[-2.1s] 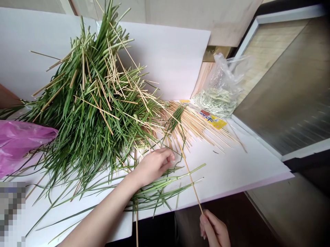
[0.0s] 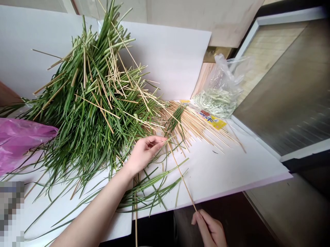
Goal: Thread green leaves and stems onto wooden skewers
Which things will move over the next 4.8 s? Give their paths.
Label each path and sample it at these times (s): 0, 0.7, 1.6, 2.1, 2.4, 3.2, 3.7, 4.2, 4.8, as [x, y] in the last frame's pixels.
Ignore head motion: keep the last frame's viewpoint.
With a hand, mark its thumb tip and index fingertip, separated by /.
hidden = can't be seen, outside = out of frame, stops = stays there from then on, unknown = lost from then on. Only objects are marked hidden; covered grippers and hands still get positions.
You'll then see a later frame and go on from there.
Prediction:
green chive stalk: [142, 156] [142, 156] [142, 157] [142, 157] [142, 159] [154, 177] [158, 179] [157, 178] [152, 180]
green chive stalk: hidden hidden hidden hidden hidden hidden hidden [142, 166] [141, 157]
left hand: [167, 142]/[168, 142] [167, 143]/[167, 143] [167, 145]/[168, 146] [167, 146]/[166, 148] [169, 150]/[169, 151] [176, 166]/[178, 168] [166, 155]/[167, 156] [166, 157]/[167, 152] [161, 145]/[162, 145]

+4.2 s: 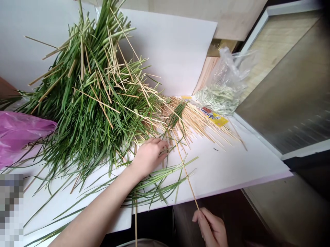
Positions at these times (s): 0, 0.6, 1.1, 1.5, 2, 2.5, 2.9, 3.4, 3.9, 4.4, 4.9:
green chive stalk: [142, 162] [141, 152] [142, 151] [142, 152] [142, 152] [143, 151] [143, 151] [143, 153] [151, 160] [153, 165] [154, 168]
left hand: [167, 153]/[168, 148] [162, 141]/[163, 141] [166, 139]/[166, 139] [168, 140]/[168, 140] [167, 140]/[168, 140] [166, 140]/[168, 139] [166, 139]/[168, 139] [166, 140]/[168, 140] [172, 153]/[177, 154] [173, 151]/[176, 153] [164, 137]/[166, 135]

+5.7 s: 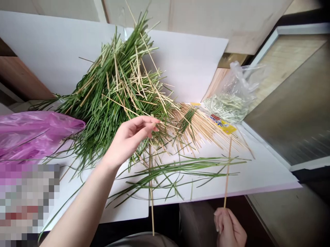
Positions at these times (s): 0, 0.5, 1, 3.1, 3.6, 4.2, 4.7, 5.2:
wooden skewer with green chives: [228, 172] [203, 101] hidden hidden hidden hidden hidden hidden
left hand: [154, 126]/[159, 123] [54, 185]/[69, 176] [5, 201]/[32, 196] [45, 138]/[54, 128] [57, 132]/[65, 127] [55, 125]/[56, 124] [69, 125]/[70, 125] [47, 122]/[55, 126]

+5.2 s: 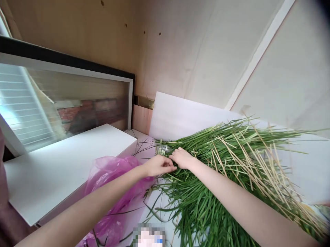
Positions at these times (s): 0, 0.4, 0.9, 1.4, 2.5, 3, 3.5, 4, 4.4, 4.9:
pile of skewered green chives: [219, 182] [219, 182] [219, 182] [225, 181] [228, 180] [231, 176] [235, 176] [234, 177] stops
left hand: [175, 168]/[171, 171] [164, 153]/[170, 148] [171, 150]/[172, 145] [168, 138]/[169, 138] [164, 162]/[167, 162] [165, 170]/[169, 168] [181, 173]/[183, 160] [179, 168]/[175, 167] [181, 179]/[179, 179] [177, 158]/[178, 158]
right hand: [173, 164]/[171, 159] [182, 165]/[182, 161] [183, 164]/[184, 160] [186, 164]/[187, 160] [183, 172]/[182, 169] [200, 167]/[196, 167] [207, 164]/[204, 164] stops

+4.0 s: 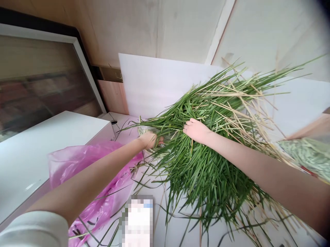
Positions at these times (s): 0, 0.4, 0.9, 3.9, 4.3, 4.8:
bunch of pale green long beans: [147, 132] [147, 132] [154, 132] [154, 109] [152, 96] [160, 52]
pile of skewered green chives: [214, 137] [214, 138] [214, 139] [209, 141] [210, 142] [205, 143]
left hand: [162, 142]/[159, 142] [164, 151]/[163, 152] [158, 133]/[160, 132] [163, 115]/[156, 111] [163, 98]/[152, 102] [176, 49]/[167, 57]
right hand: [189, 131]/[187, 132] [189, 132]/[187, 132] [190, 132]/[186, 132] [185, 135]/[184, 132] [185, 136]/[185, 133] [183, 137]/[183, 133]

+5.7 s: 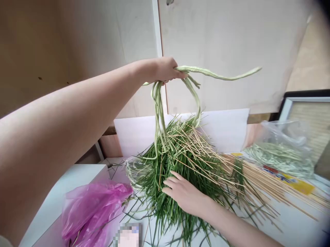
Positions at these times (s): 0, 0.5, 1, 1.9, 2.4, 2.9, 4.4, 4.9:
bunch of pale green long beans: [168, 81] [234, 142] [208, 205] [225, 139] [213, 228] [210, 230] [210, 231] [199, 230]
short pale green bean piece: hidden hidden hidden [302, 235] outside outside hidden hidden
left hand: [187, 77]/[173, 79] [268, 130]/[242, 133] [216, 193]/[206, 195] [251, 133]/[233, 140] [212, 224]/[205, 226] [208, 229]/[203, 230] [156, 230]/[162, 204] [140, 242]/[155, 208]
right hand: [177, 195]/[167, 195] outside outside [301, 214]/[287, 199] outside outside outside [216, 235]/[212, 233]

